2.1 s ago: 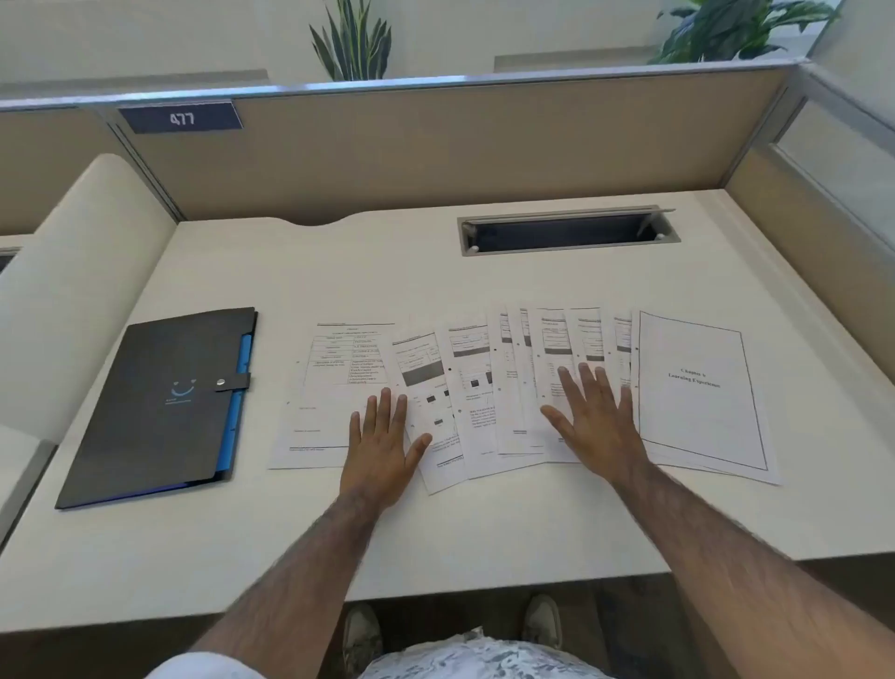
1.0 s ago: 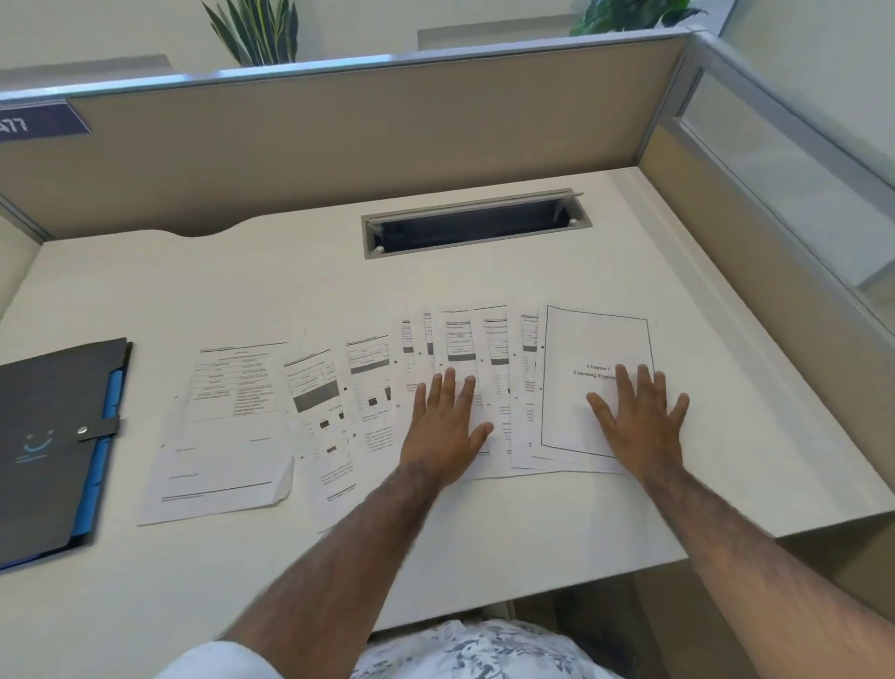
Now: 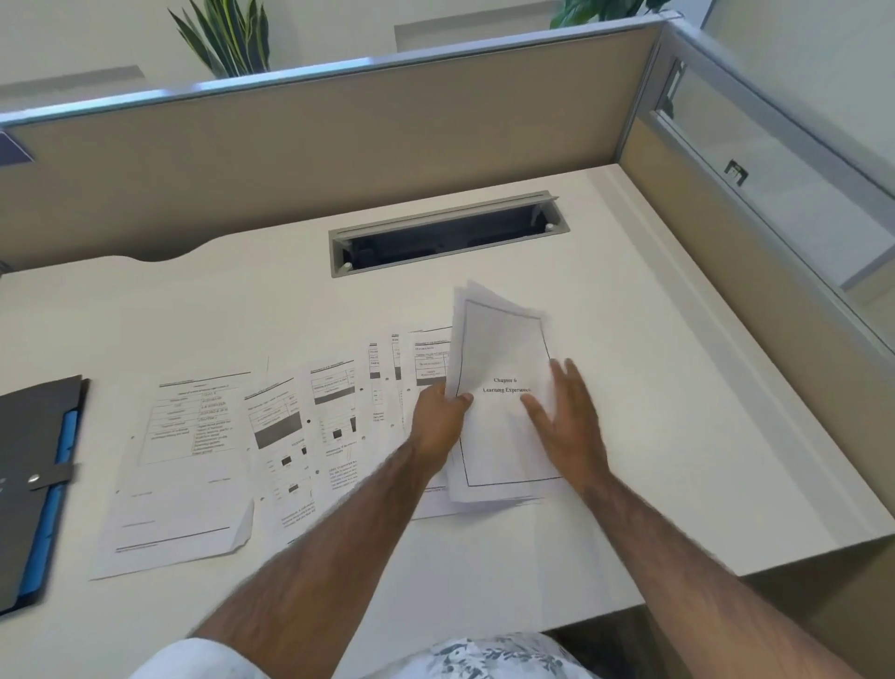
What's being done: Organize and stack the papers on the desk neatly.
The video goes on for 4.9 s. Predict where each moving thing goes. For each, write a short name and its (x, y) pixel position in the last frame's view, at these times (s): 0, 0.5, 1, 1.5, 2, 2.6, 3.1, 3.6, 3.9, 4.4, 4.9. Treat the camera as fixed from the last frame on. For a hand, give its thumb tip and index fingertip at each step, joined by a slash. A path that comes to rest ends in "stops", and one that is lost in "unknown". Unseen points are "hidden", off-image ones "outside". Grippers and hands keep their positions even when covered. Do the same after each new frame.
stack of white printed papers: (501, 395) (536, 307) (508, 370) (491, 413) (462, 409) (499, 316) (496, 360) (435, 417) (405, 447) (406, 445) (371, 424)
left hand: (466, 395)/(473, 386) (486, 342)/(490, 323) (432, 395)/(421, 386) (393, 412)/(345, 384) (409, 402)/(404, 396) (442, 348)/(451, 334) (456, 372)/(457, 360) (381, 414)/(376, 411) (363, 440)/(347, 434) (357, 435)/(347, 425) (280, 435)/(286, 418)
right hand: (532, 393)/(560, 364) (575, 321)/(580, 305) (560, 374)/(552, 373) (541, 413)/(538, 414) (509, 410)/(506, 415) (542, 347)/(541, 327) (540, 358)/(540, 346) (478, 398)/(487, 409) (415, 420)/(426, 388) (412, 431)/(431, 382) (393, 400)/(409, 361)

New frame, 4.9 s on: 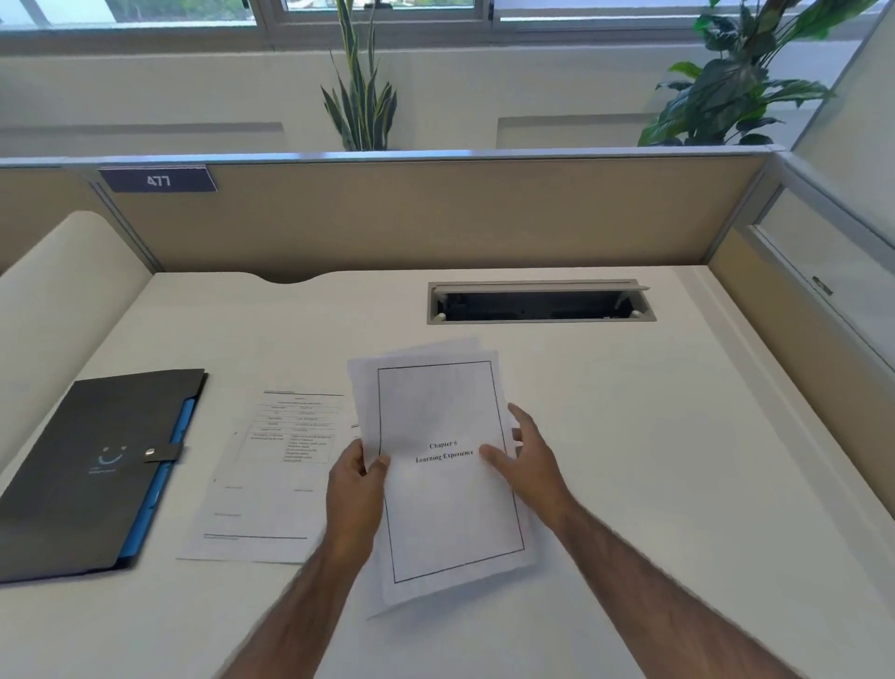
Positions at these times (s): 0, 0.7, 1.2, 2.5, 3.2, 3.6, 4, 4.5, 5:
stack of white printed papers: (442, 468) (405, 502) (413, 500) (273, 475) (318, 468) (378, 376) (404, 438) (377, 444) (375, 369)
left hand: (382, 459)/(390, 445) (349, 503)/(341, 500) (356, 496)/(349, 492) (227, 472)/(222, 469) (276, 457)/(257, 445) (324, 407)/(338, 391) (361, 432)/(369, 426) (336, 406)/(348, 398) (288, 351)/(289, 336)
right hand: (483, 449)/(501, 415) (423, 473)/(440, 418) (449, 469)/(467, 460) (282, 467)/(333, 423) (366, 469)/(367, 454) (432, 411)/(437, 389) (437, 429)/(444, 421) (434, 414)/(440, 401) (463, 450)/(470, 441)

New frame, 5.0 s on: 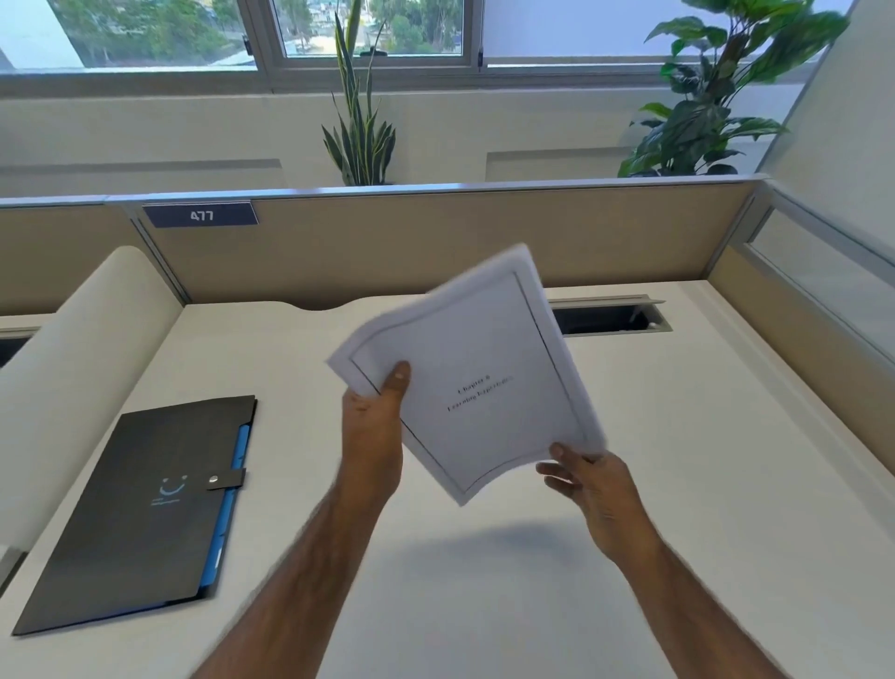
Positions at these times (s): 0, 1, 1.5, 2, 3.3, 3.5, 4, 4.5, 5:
stack of white printed papers: (473, 378) (463, 451) (458, 451) (489, 452) (459, 440) (456, 444) (425, 466) (425, 483) (416, 487)
left hand: (403, 364)/(407, 349) (415, 446)/(415, 440) (405, 464)/(404, 453) (448, 402)/(458, 398) (419, 435)/(425, 436) (421, 451)/(424, 448) (391, 455)/(386, 455) (381, 475)/(368, 464) (240, 477)/(239, 461)
right hand: (551, 450)/(552, 442) (530, 447)/(527, 426) (537, 460)/(535, 439) (513, 419)/(501, 420) (515, 450)/(500, 427) (508, 465)/(494, 449) (477, 468)/(486, 459) (479, 479)/(483, 475) (430, 467)/(432, 470)

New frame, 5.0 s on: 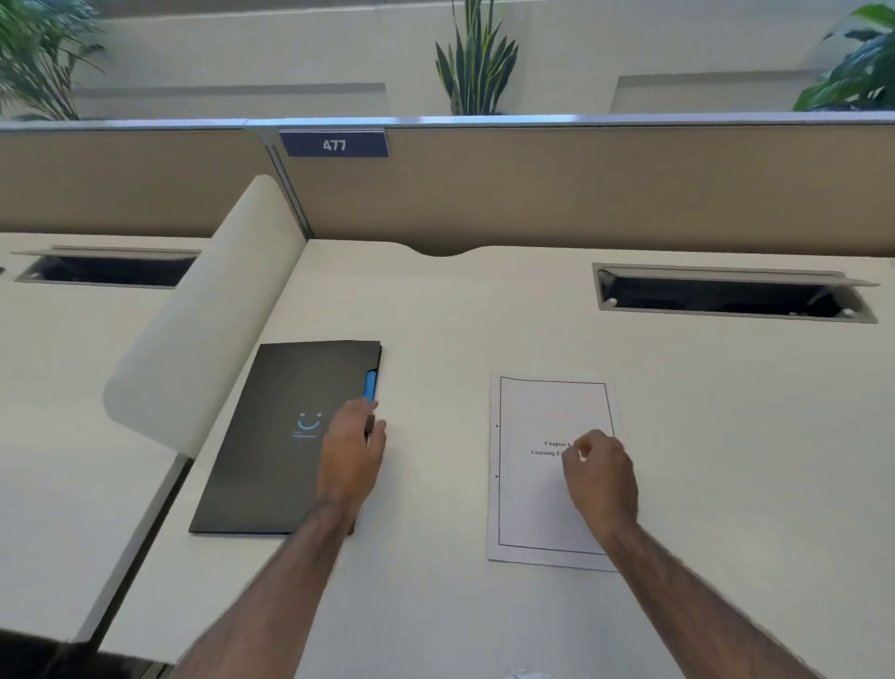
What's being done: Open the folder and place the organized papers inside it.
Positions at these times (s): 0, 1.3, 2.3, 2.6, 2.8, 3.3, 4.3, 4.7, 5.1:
black and blue accordion folder: (294, 431) (362, 434) (352, 435) (325, 419) (329, 431) (365, 428) (378, 430) (378, 432) (387, 441)
left hand: (378, 427)/(375, 410) (353, 443)/(344, 413) (383, 436)/(366, 403) (366, 393)/(352, 355) (339, 391)/(340, 340) (282, 410)/(308, 369) (319, 401)/(320, 397) (383, 389)/(375, 380) (411, 410)/(398, 407)
right hand: (576, 451)/(575, 453) (431, 444)/(448, 439) (453, 419)/(450, 423) (400, 353)/(408, 363) (399, 350)/(405, 360) (510, 370)/(511, 374) (521, 375)/(522, 393) (498, 358)/(487, 374) (488, 359)/(468, 376)

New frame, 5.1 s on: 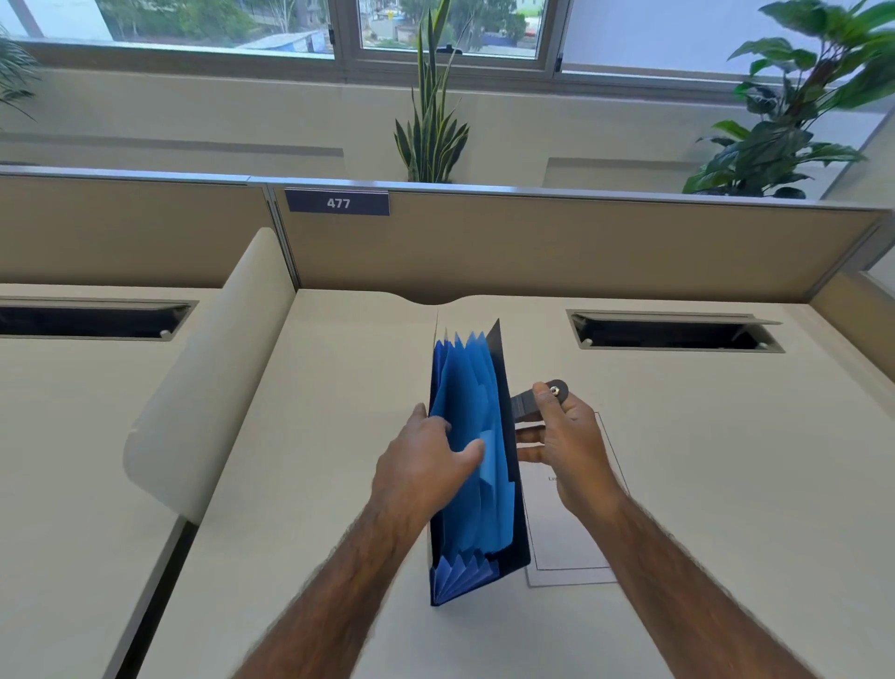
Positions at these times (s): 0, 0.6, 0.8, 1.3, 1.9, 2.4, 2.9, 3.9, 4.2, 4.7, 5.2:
stack of white printed papers: (571, 497) (571, 497) (571, 497) (571, 497) (571, 497) (571, 497) (578, 489) (668, 329) (603, 387) (540, 409) (530, 412)
black and blue accordion folder: (475, 462) (458, 460) (463, 460) (479, 459) (478, 452) (507, 455) (497, 449) (517, 462) (510, 471) (523, 480) (516, 476)
left hand: (472, 437)/(450, 439) (380, 455)/(387, 403) (445, 432)/(436, 427) (428, 443)/(420, 451) (472, 454)/(440, 404) (521, 467)/(469, 390) (478, 444)/(470, 394) (480, 443)/(471, 369) (485, 443)/(469, 378) (478, 452)/(480, 401) (469, 445)/(472, 398)
right hand: (541, 385)/(522, 403) (574, 393)/(552, 407) (556, 385)/(534, 403) (583, 392)/(564, 410) (583, 380)/(552, 399) (594, 439)/(601, 414) (589, 453)/(590, 405) (722, 236)/(728, 243) (637, 291)/(636, 298) (584, 332)/(571, 328) (576, 331)/(562, 330)

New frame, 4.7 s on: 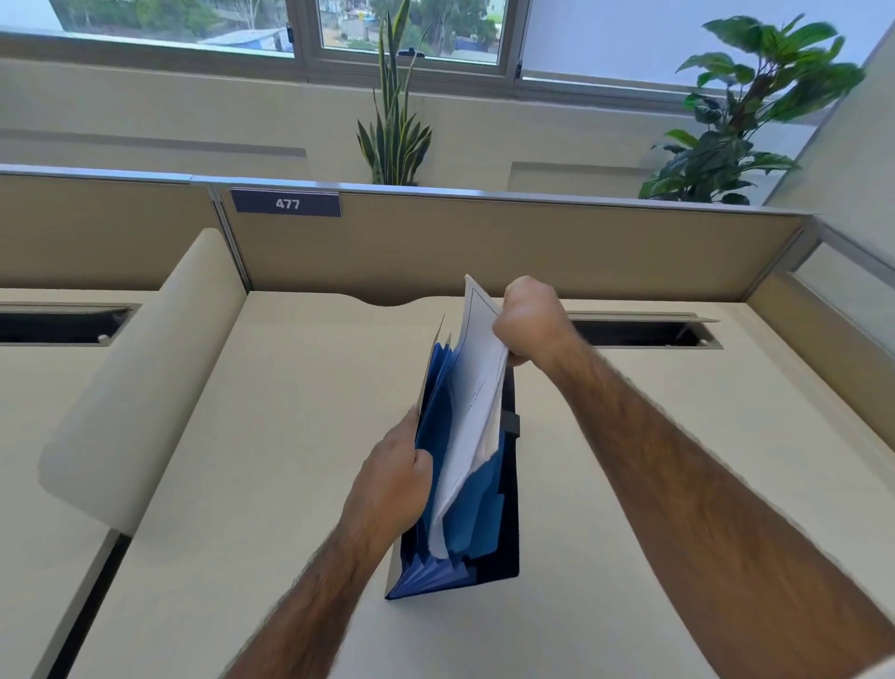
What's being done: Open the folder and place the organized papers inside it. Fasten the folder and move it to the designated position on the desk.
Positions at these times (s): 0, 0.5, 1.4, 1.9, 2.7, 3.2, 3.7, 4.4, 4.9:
stack of white printed papers: (471, 406) (462, 408) (431, 447) (433, 442) hidden hidden hidden hidden hidden
black and blue accordion folder: (459, 476) (451, 472) (445, 467) (445, 462) (482, 478) (481, 488) (482, 488) (481, 488) (479, 481)
left hand: (414, 451)/(418, 400) (404, 443)/(410, 397) (399, 451)/(406, 398) (394, 441)/(397, 400) (461, 503)/(437, 466) (466, 512)/(442, 472) (466, 513)/(444, 473) (460, 510)/(431, 474) (424, 470)/(402, 456)
right hand: (517, 330)/(503, 326) (509, 329)/(494, 328) (451, 369)/(452, 376) (481, 392)/(486, 380) (552, 450)/(546, 450) (549, 474)/(540, 480) (548, 483)/(533, 481) (540, 486)/(551, 460) (544, 504)/(549, 477)

